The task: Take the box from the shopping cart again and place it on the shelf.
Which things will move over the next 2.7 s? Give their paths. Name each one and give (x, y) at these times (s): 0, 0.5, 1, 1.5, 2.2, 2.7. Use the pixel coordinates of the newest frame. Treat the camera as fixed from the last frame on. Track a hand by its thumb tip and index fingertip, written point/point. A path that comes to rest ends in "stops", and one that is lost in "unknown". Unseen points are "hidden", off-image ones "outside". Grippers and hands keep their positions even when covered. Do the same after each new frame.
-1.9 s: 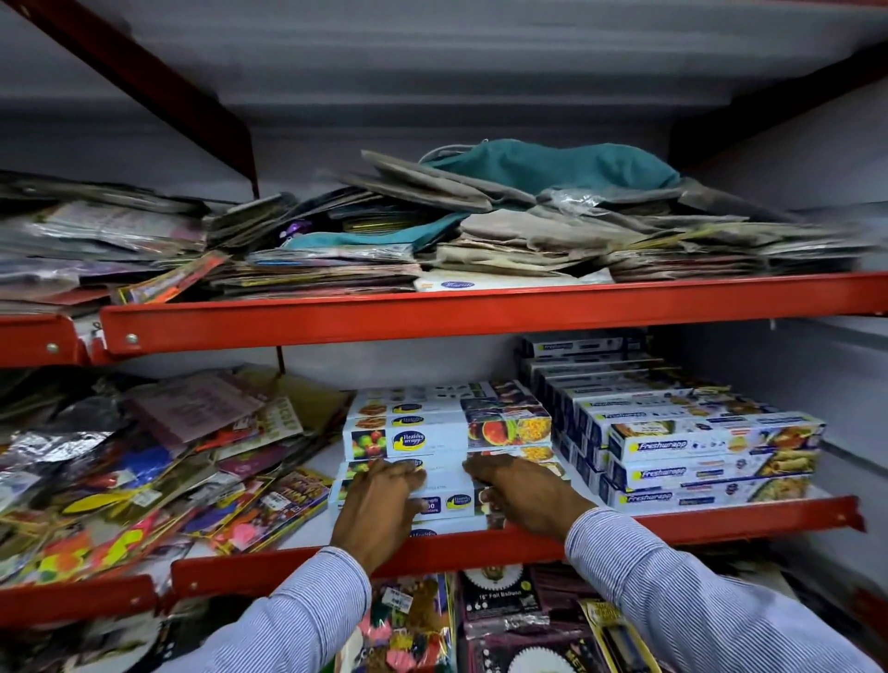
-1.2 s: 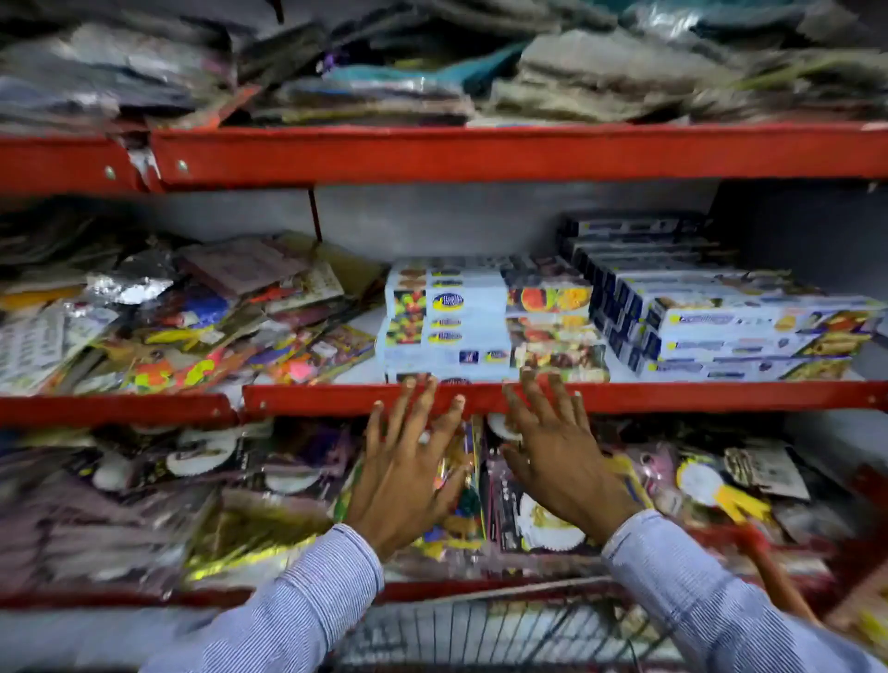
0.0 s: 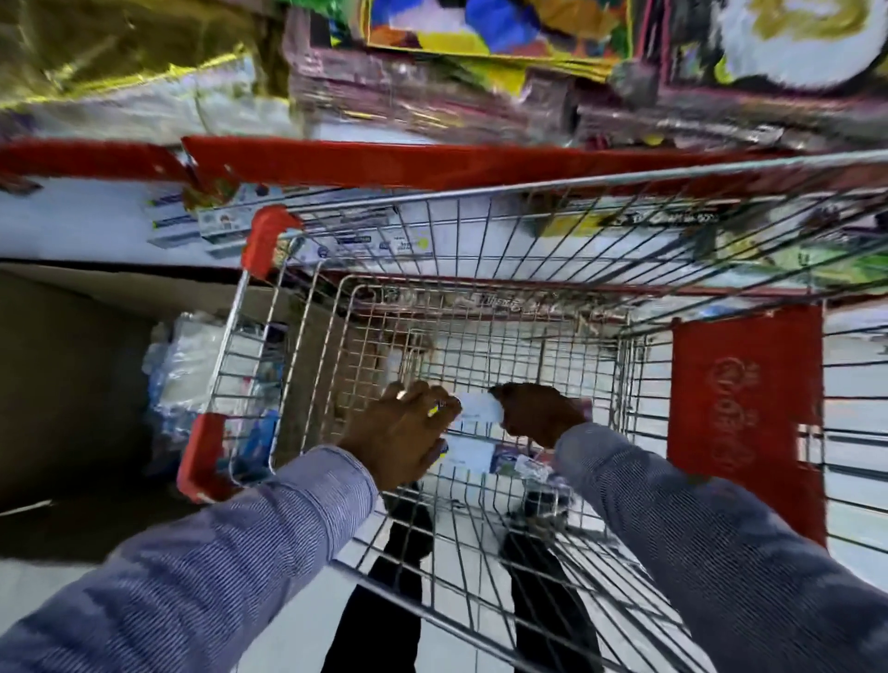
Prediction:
light blue cling film box: (493, 411) (520, 352) hidden hidden hidden hidden
light blue cling film box: (481, 455) (473, 446) (519, 219) hidden hidden hidden
left hand: (439, 444)/(453, 404) (440, 445)/(461, 411) (441, 359)/(440, 199) unknown
right hand: (505, 420)/(494, 392) (537, 385)/(538, 336) outside unknown

